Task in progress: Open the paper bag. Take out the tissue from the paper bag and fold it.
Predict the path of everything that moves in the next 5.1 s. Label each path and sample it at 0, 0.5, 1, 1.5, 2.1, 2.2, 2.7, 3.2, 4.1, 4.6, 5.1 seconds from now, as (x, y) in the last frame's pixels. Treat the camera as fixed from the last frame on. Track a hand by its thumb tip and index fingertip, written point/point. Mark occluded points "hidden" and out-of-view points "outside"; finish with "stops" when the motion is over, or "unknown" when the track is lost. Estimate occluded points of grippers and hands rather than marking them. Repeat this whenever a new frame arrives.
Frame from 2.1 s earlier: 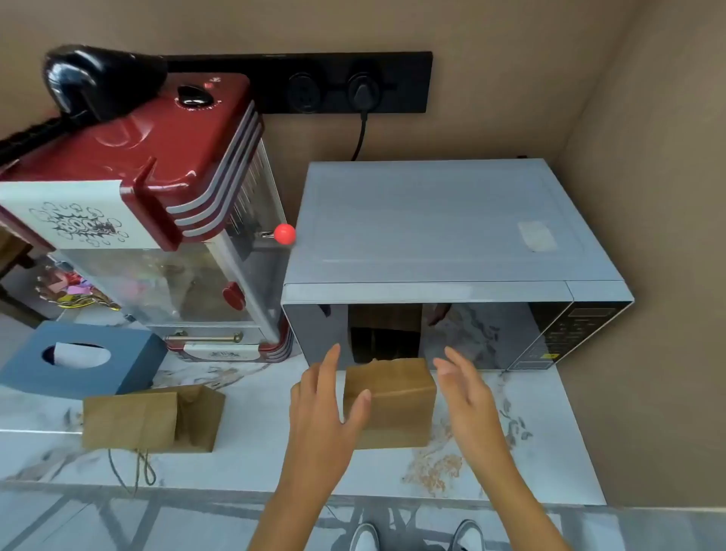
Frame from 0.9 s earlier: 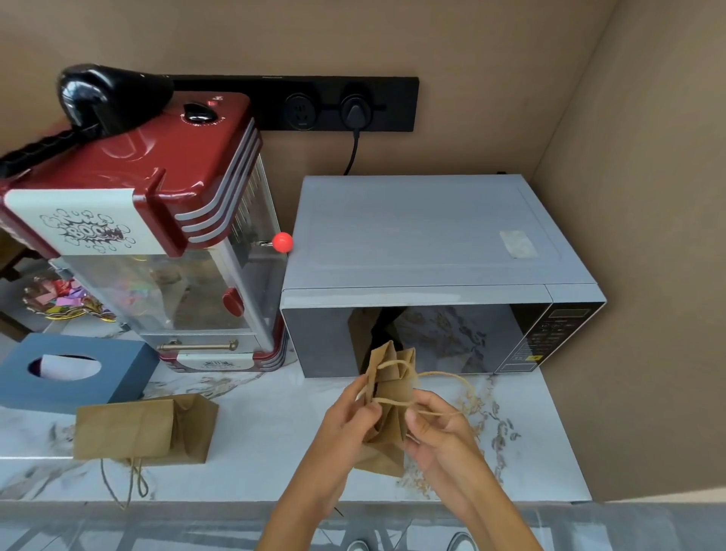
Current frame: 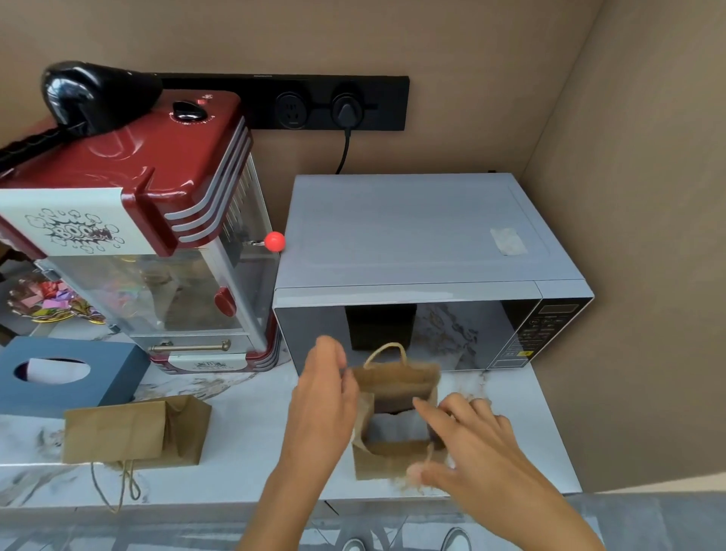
brown paper bag with handles: (395, 423) (404, 435) (413, 433) (419, 422) (397, 416) (399, 418) (400, 456) stops
white tissue: (397, 428) (397, 428) (406, 447) (400, 440) (386, 414) (397, 405) (448, 362) (428, 381) (397, 380) (406, 374) (416, 359)
left hand: (344, 372)/(345, 370) (370, 418)/(360, 417) (365, 437)/(374, 383) (373, 434)/(379, 381) (370, 398)/(373, 361) (368, 387)/(373, 360) (420, 348)/(436, 345) (403, 332)/(411, 321) (385, 346)/(382, 336) (372, 332)/(380, 328) (403, 356)/(399, 346)
right hand: (407, 458)/(410, 397) (471, 445)/(446, 428) (466, 434)/(444, 439) (422, 446)/(421, 431) (426, 391)/(405, 403) (438, 384)/(407, 389) (478, 341)/(464, 330) (443, 339)/(429, 335) (415, 350)/(414, 342) (417, 337)/(414, 332) (431, 350)/(420, 348)

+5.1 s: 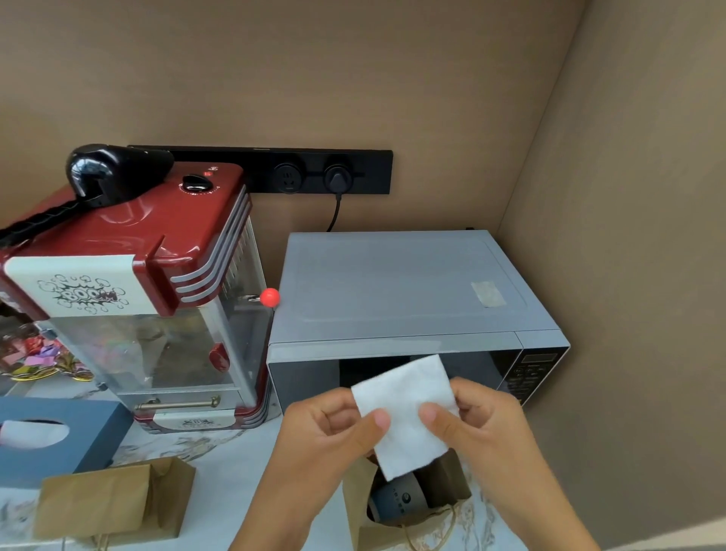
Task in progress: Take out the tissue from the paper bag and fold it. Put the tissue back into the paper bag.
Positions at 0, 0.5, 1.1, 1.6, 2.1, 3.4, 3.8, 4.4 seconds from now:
brown paper bag with handles: (403, 500) (403, 500) (398, 464) (396, 451) (393, 450) (391, 450) stops
white tissue: (406, 416) (449, 402) (380, 472) hidden hidden hidden hidden hidden
left hand: (394, 412)/(390, 401) (371, 414)/(386, 428) (348, 481)/(367, 452) (357, 493)/(369, 417) (355, 487)/(368, 420) (358, 478)/(367, 417) (360, 472)/(367, 416) (359, 469)/(369, 413)
right hand: (420, 405)/(410, 402) (464, 391)/(449, 374) (405, 475)/(403, 476) (391, 514)/(414, 484) (388, 495)/(387, 480) (392, 486)/(387, 480) (401, 479)/(396, 475) (391, 467)/(387, 470)

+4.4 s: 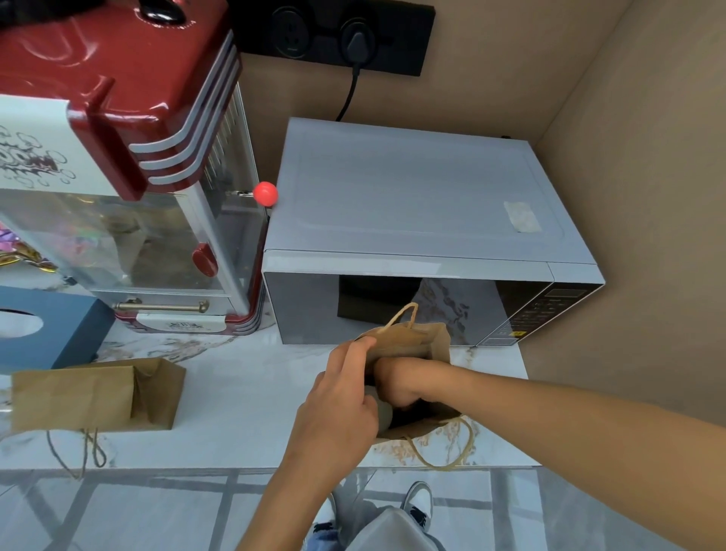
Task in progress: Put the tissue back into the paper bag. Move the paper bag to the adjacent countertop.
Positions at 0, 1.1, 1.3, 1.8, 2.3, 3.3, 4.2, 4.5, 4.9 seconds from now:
brown paper bag with handles: (408, 382) (419, 390) (421, 395) (408, 392) (411, 392) (410, 409) (413, 433) (473, 486) outside
left hand: (362, 390)/(377, 336) (360, 391)/(375, 334) (367, 385)/(388, 338) (370, 385)/(391, 337) (381, 373)/(373, 320) (360, 406)/(359, 401) (390, 420)/(384, 434) (448, 474)/(439, 486) outside
right hand: (389, 386)/(384, 388) (408, 423)/(412, 428) (424, 409)/(427, 404) (400, 416)/(388, 407) (407, 411)/(387, 397) (454, 393)/(454, 394) (444, 411)/(443, 412) (498, 462)/(504, 469) (675, 545)/outside

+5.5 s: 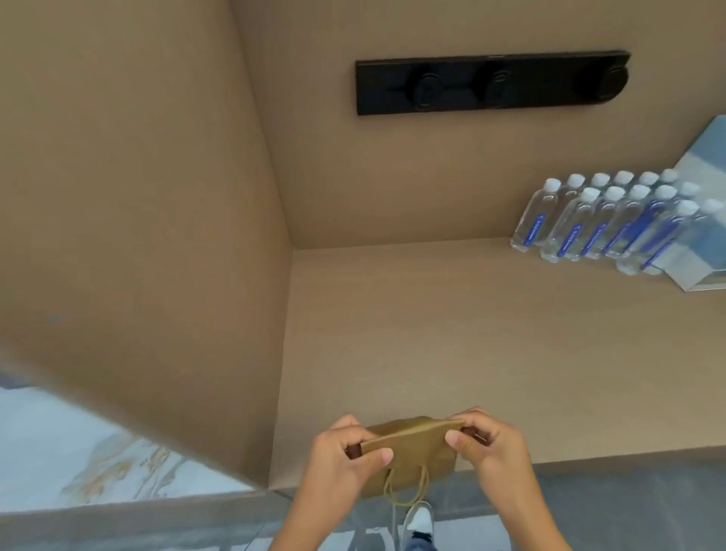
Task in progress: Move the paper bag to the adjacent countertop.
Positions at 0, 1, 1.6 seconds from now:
brown paper bag with handles: (410, 453) (550, 308) (556, 296)
left hand: (393, 452)/(391, 461) (517, 304)/(526, 296) (526, 291)/(522, 276)
right hand: (445, 436)/(441, 433) (567, 297)/(571, 291) (578, 287)/(574, 266)

